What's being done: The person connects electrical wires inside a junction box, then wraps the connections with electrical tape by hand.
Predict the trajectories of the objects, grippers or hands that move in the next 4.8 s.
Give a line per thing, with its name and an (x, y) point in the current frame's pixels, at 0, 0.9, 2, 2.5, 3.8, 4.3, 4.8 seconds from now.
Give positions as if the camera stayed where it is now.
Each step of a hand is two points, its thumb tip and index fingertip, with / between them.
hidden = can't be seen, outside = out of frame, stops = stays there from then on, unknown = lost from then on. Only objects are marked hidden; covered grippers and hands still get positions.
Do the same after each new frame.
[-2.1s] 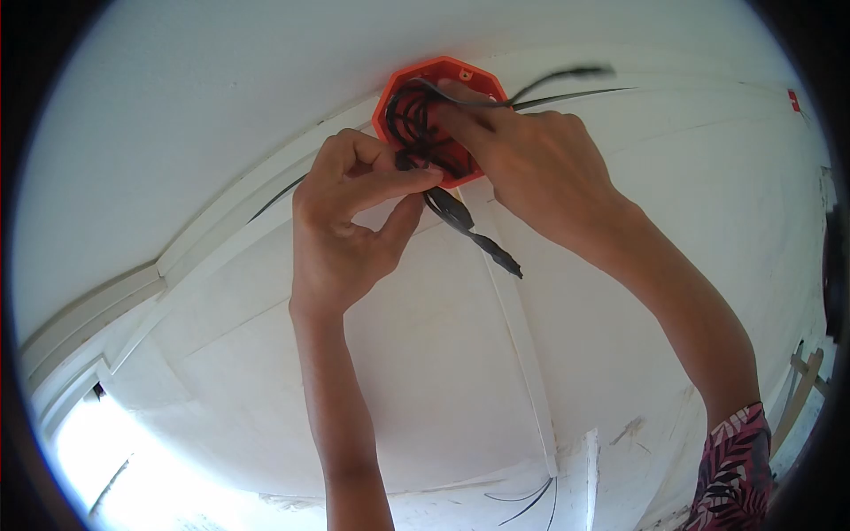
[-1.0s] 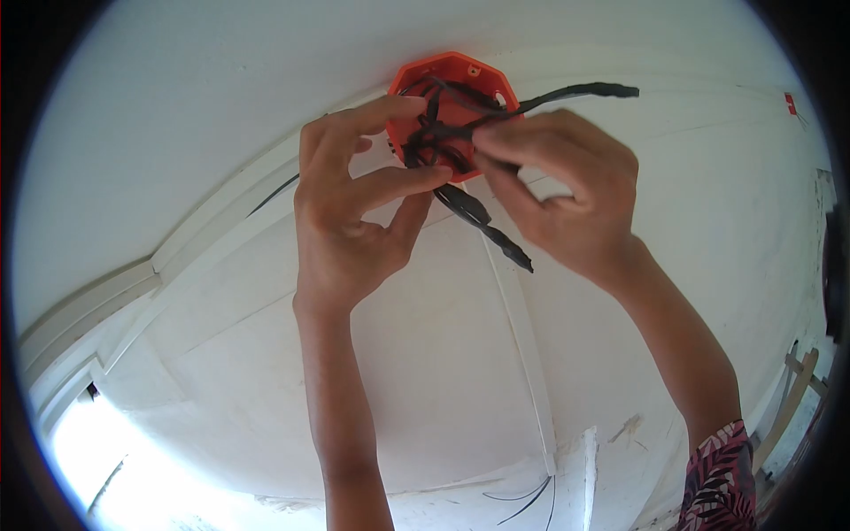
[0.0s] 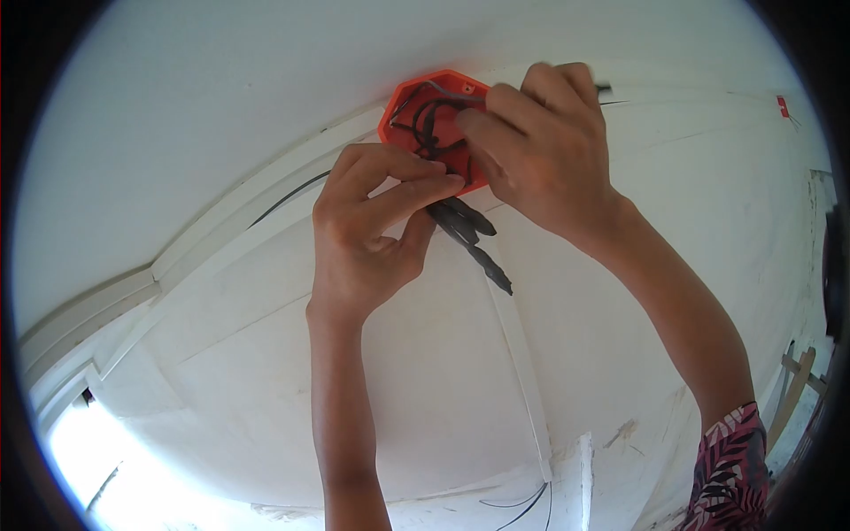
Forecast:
bundle of black wires with taped ends: (460, 223) (458, 224) (457, 225) (453, 230) (456, 222) (453, 216) (422, 196)
thick black taped wire splice: hidden (461, 137) (450, 140) (475, 38) (473, 63) (462, 103) hidden
left hand: (417, 206)/(454, 179) (415, 204)/(452, 180) (421, 202)/(449, 179) (411, 210)/(435, 180) (415, 206)/(435, 177) (412, 208)/(430, 176) (398, 182)/(403, 174)
right hand: (478, 129)/(483, 127) (478, 128)/(480, 121) (499, 165)/(511, 153) (441, 46)/(461, 39) (439, 62)/(472, 57) (435, 113)/(448, 91) (381, 85)/(425, 62)

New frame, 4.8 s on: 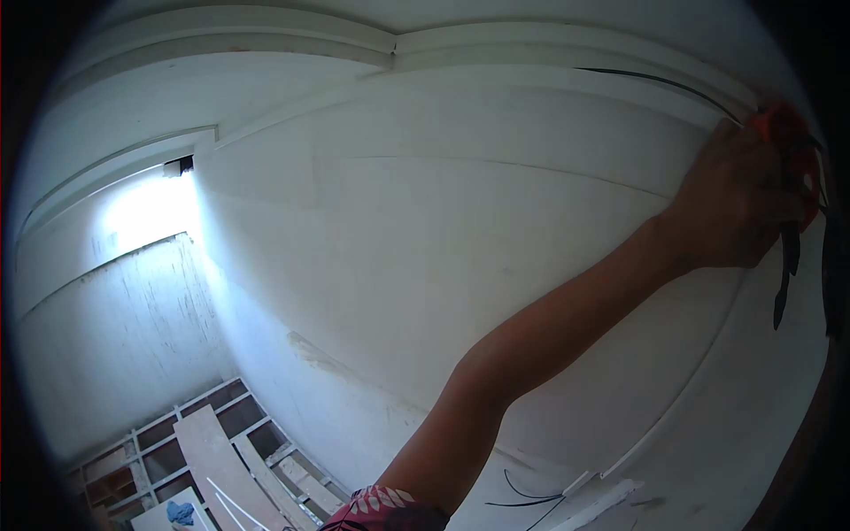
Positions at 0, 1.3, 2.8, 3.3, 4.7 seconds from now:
bundle of black wires with taped ends: (790, 250) (793, 249) (803, 165) (806, 167) (799, 191)
left hand: (776, 214)/(795, 222) (768, 210)/(812, 207) unknown

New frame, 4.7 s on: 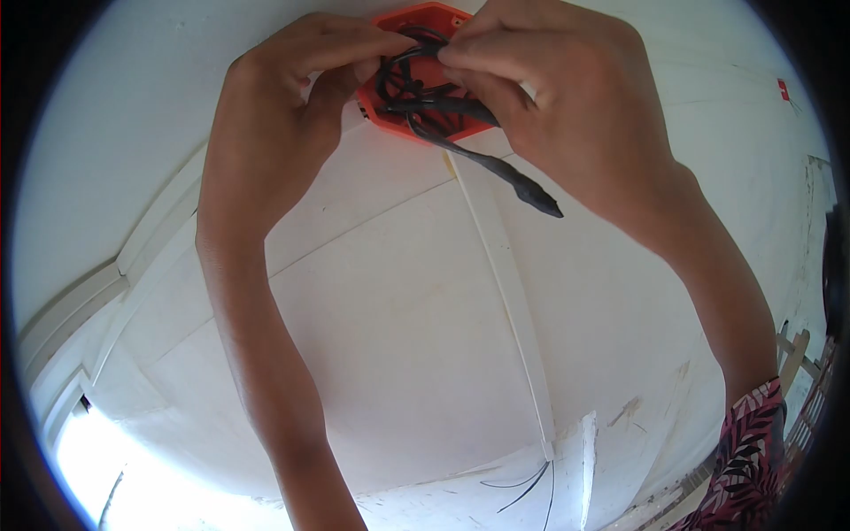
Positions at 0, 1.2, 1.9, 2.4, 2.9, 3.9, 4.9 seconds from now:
bundle of black wires with taped ends: (436, 106) (428, 107) (460, 131) (436, 61) (453, 85) (427, 52) (413, 83)
left hand: (342, 68)/(391, 43) (358, 67)/(357, 57) (417, 79)/(409, 68) (367, 50)/(375, 32) (400, 84)/(411, 71) (388, 48)/(364, 43) (392, 77)/(358, 40)
right hand: (472, 84)/(476, 67) (473, 101)/(459, 78) (492, 97)/(473, 81) (507, 67)/(498, 51) (543, 98)/(537, 80) (509, 56)/(502, 40) (472, 69)/(497, 122)

